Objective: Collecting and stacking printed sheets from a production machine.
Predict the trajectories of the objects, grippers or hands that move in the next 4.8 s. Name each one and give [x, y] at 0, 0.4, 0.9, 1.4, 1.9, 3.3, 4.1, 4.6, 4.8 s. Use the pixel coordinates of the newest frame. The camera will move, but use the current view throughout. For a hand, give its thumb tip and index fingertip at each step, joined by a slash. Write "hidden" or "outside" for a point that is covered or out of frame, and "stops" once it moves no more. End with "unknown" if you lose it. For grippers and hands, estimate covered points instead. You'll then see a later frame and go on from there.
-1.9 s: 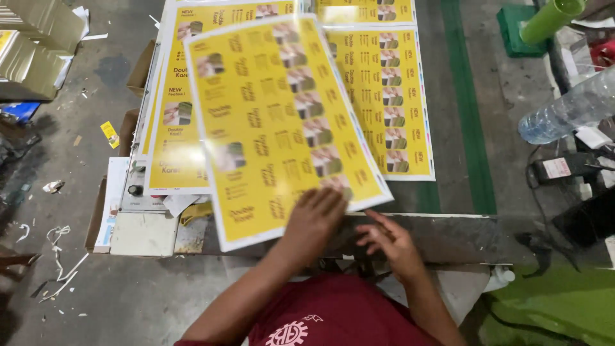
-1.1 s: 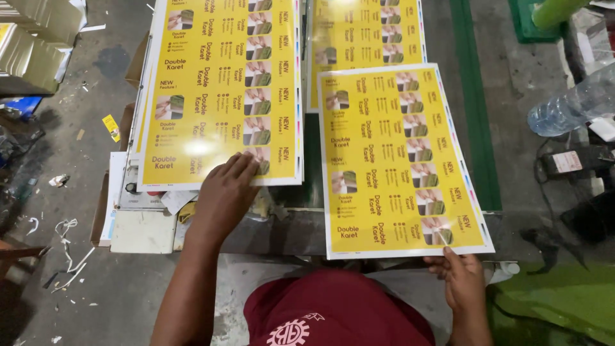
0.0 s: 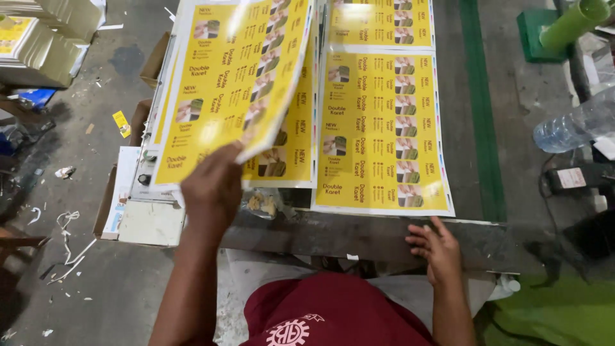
yellow printed sheet: [235, 86] [303, 142] [381, 150] [392, 173] [383, 156] [378, 27] stops
yellow printed sheet: [293, 135] [293, 135] [293, 135] [245, 81] [254, 90] [382, 158] [385, 163] [374, 117] [374, 117]
yellow printed sheet: hidden hidden hidden hidden [173, 100] [173, 100] [244, 86] [253, 97] [264, 114]
left hand: [239, 158]/[242, 149] [365, 239]/[364, 214] [288, 200]/[281, 166] [254, 161]/[254, 151] [268, 174]/[266, 166] [282, 178]/[255, 143] [268, 162]/[266, 160] [279, 179]/[278, 172] [303, 207]/[304, 196]
right hand: [426, 229]/[428, 218] [380, 238]/[373, 224] [445, 241]/[441, 233] [449, 260]/[444, 258] [428, 246]/[424, 241] [446, 253]/[441, 245] [434, 260]/[431, 256] [430, 224]/[435, 213] [423, 239]/[420, 225]

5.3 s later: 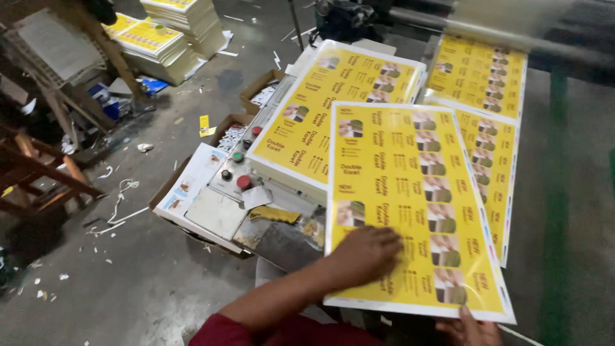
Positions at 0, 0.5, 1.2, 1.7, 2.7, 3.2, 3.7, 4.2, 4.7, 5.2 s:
yellow printed sheet: [408, 202] [442, 230] [474, 202] [527, 98] [527, 98] [527, 98] [527, 98] [527, 98] [527, 98] hidden
yellow printed sheet: [322, 111] [322, 111] [389, 113] [385, 120] [468, 207] [470, 223] [486, 199] [527, 103] stops
yellow printed sheet: hidden hidden hidden [363, 43] [363, 43] [350, 101] [357, 120] [366, 141] [402, 186] [451, 224]
left hand: [396, 260]/[396, 248] [327, 203]/[327, 182] [341, 194]/[341, 188] [336, 195]/[339, 190] [347, 208]/[336, 169] [337, 168]/[338, 161] [353, 201]/[355, 190] [358, 226]/[366, 216] [396, 270]/[399, 247] [344, 214]/[339, 181]
right hand: [464, 312]/[468, 293] outside/[494, 335] [465, 345]/[462, 341] [468, 306]/[476, 297] [479, 335]/[479, 325] outside [464, 324]/[461, 318] [448, 313]/[449, 298] [441, 296]/[434, 287] outside/[496, 342]

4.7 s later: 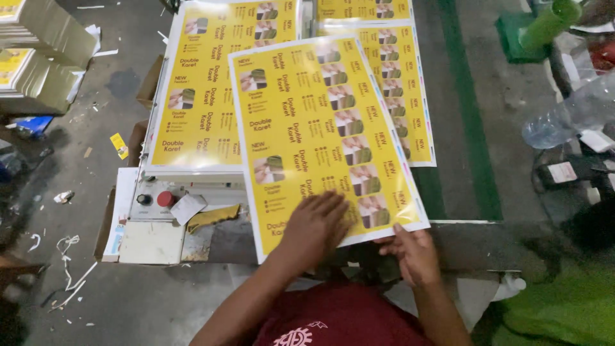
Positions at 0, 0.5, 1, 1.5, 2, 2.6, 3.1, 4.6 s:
yellow printed sheet: [322, 144] [385, 160] [382, 169] [370, 142] [374, 42] stops
yellow printed sheet: [211, 82] [211, 82] [253, 75] [248, 104] [275, 132] [358, 151] [391, 172] [363, 18]
yellow printed sheet: hidden hidden hidden [204, 72] [204, 72] [204, 72] [250, 75] [301, 155]
left hand: [347, 225]/[344, 202] [286, 190]/[267, 160] [261, 150]/[261, 142] [281, 180]/[282, 173] [339, 221]/[340, 211] [293, 175]/[288, 162] [264, 168]/[267, 160] [366, 243]/[367, 224]
right hand: [399, 227]/[392, 221] [456, 250]/[456, 243] [440, 259]/[437, 253] [421, 220]/[423, 213] [386, 239]/[382, 223] [433, 239]/[430, 229] [456, 262]/[452, 257] [399, 231]/[393, 229]

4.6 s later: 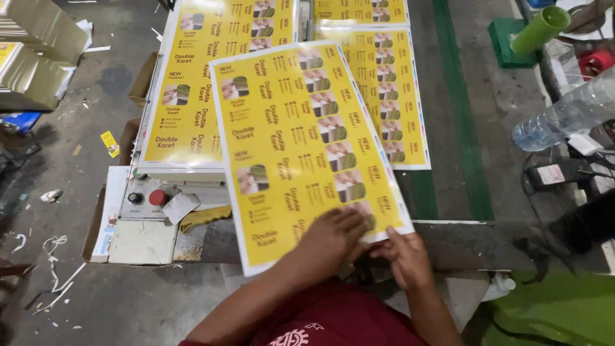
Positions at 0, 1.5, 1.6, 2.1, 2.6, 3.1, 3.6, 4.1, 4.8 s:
yellow printed sheet: [303, 154] [371, 138] [370, 132] [379, 30] [379, 30] [379, 30] [379, 30] [379, 30] hidden
yellow printed sheet: [197, 77] [233, 97] [232, 99] [299, 138] [380, 155] [396, 163] [372, 145] [381, 37] [381, 37]
yellow printed sheet: hidden hidden [222, 7] [222, 7] [222, 7] [233, 82] [239, 102] [245, 111] [360, 156]
left hand: [364, 243]/[365, 224] [279, 174]/[278, 167] [279, 178]/[277, 169] [369, 235]/[366, 224] [279, 162]/[272, 147] [249, 163]/[252, 157] [279, 178]/[277, 166] [285, 193]/[285, 187] [323, 206]/[326, 190]
right hand: [395, 232]/[389, 231] [430, 227]/[429, 226] [431, 229]/[432, 218] [381, 234]/[366, 232] [446, 248]/[443, 242] [457, 264]/[455, 253] [436, 251]/[433, 245] [430, 230]/[438, 218] [430, 242]/[425, 233]

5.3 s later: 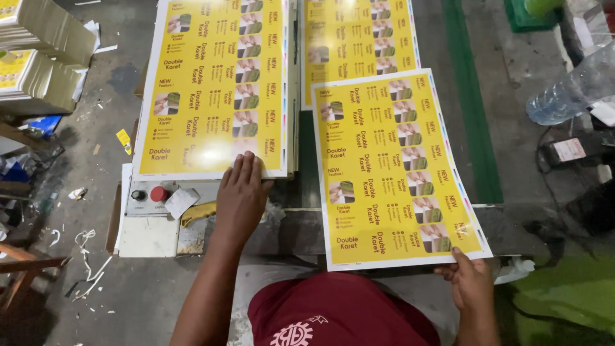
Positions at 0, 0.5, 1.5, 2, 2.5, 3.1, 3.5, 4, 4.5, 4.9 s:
yellow printed sheet: [389, 168] [375, 163] [349, 29] [349, 29] [349, 29] [349, 29] [349, 29] hidden hidden hidden
yellow printed sheet: [216, 82] [222, 95] [310, 158] [395, 165] [389, 171] [356, 141] [342, 26] stops
yellow printed sheet: hidden hidden [211, 82] [211, 82] [204, 88] [199, 102] [220, 127] [328, 155] [390, 166] [381, 164]
left hand: [270, 182]/[255, 159] [263, 168]/[261, 160] [389, 252]/[386, 238] [274, 174]/[247, 142] [233, 149]/[233, 140] [269, 180]/[268, 175] [303, 204]/[302, 191] [352, 225]/[345, 223] [262, 181]/[248, 156] [234, 151]/[236, 151]
right hand: [459, 251]/[454, 247] [444, 246]/[439, 247] [393, 233]/[386, 220] [463, 247]/[459, 239] [469, 253]/[466, 249] [433, 217]/[436, 213] [424, 230]/[421, 216] [416, 232]/[409, 224] [460, 250]/[454, 244] [461, 249]/[457, 244]

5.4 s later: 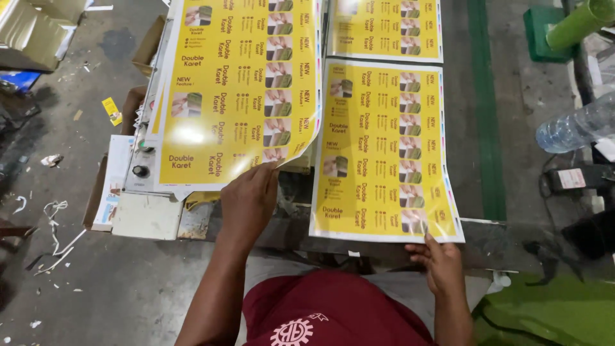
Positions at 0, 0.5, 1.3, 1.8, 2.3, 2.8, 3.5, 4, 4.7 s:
yellow printed sheet: [384, 146] [397, 23] [397, 23] [397, 23] [397, 23] [397, 23] hidden hidden hidden
yellow printed sheet: [240, 85] [276, 124] [395, 164] [402, 171] [382, 146] [386, 22] stops
yellow printed sheet: [287, 140] [287, 140] [287, 140] [230, 66] [245, 86] [279, 117] [377, 153] [397, 169] [379, 140]
yellow printed sheet: hidden hidden hidden [287, 141] [287, 141] [287, 141] [287, 141] [230, 65] [239, 83]
left hand: [274, 172]/[272, 164] [319, 210]/[320, 200] [284, 162]/[263, 130] [255, 147]/[255, 144] [276, 171]/[274, 164] [327, 206]/[327, 194] [284, 162]/[281, 143] [263, 159]/[264, 146] [269, 165]/[269, 159]
right hand: [429, 237]/[425, 233] [411, 242]/[406, 226] [447, 251]/[444, 240] [456, 262]/[452, 255] [425, 241]/[420, 234] [415, 236]/[412, 220] [443, 246]/[436, 240] [458, 259]/[454, 253] [427, 228]/[423, 222]

